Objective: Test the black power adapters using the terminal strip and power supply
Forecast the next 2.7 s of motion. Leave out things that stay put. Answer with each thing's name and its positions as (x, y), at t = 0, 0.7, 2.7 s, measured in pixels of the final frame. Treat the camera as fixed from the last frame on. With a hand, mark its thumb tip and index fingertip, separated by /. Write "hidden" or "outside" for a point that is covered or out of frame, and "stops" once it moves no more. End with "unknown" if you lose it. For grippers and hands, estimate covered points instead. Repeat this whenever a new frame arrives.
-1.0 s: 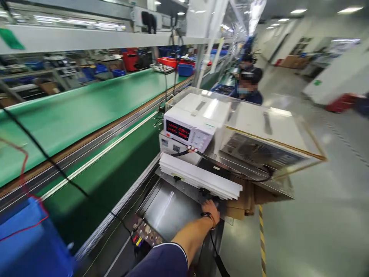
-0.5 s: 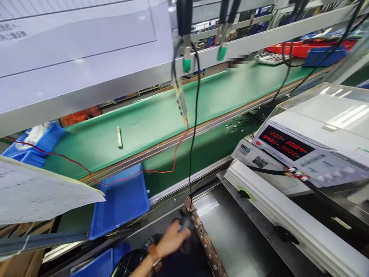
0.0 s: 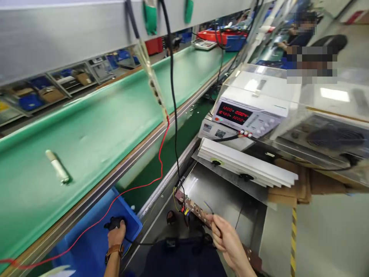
right hand: (214, 213)/(207, 217) (210, 225)/(202, 230) (189, 234)/(188, 231)

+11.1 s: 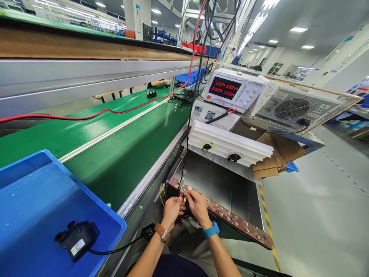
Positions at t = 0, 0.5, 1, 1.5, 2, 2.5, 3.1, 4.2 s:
left hand: (184, 194)/(183, 201) (181, 196)/(182, 200) (181, 196)/(181, 201) (186, 196)/(183, 201) (184, 194)/(183, 200) (183, 197)/(182, 200) (83, 231)/(42, 245) unknown

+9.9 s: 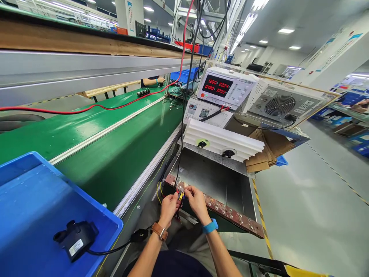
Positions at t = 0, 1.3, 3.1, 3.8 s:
left hand: (180, 190)/(179, 199) (186, 195)/(182, 198) (180, 189)/(178, 199) (180, 190)/(176, 201)

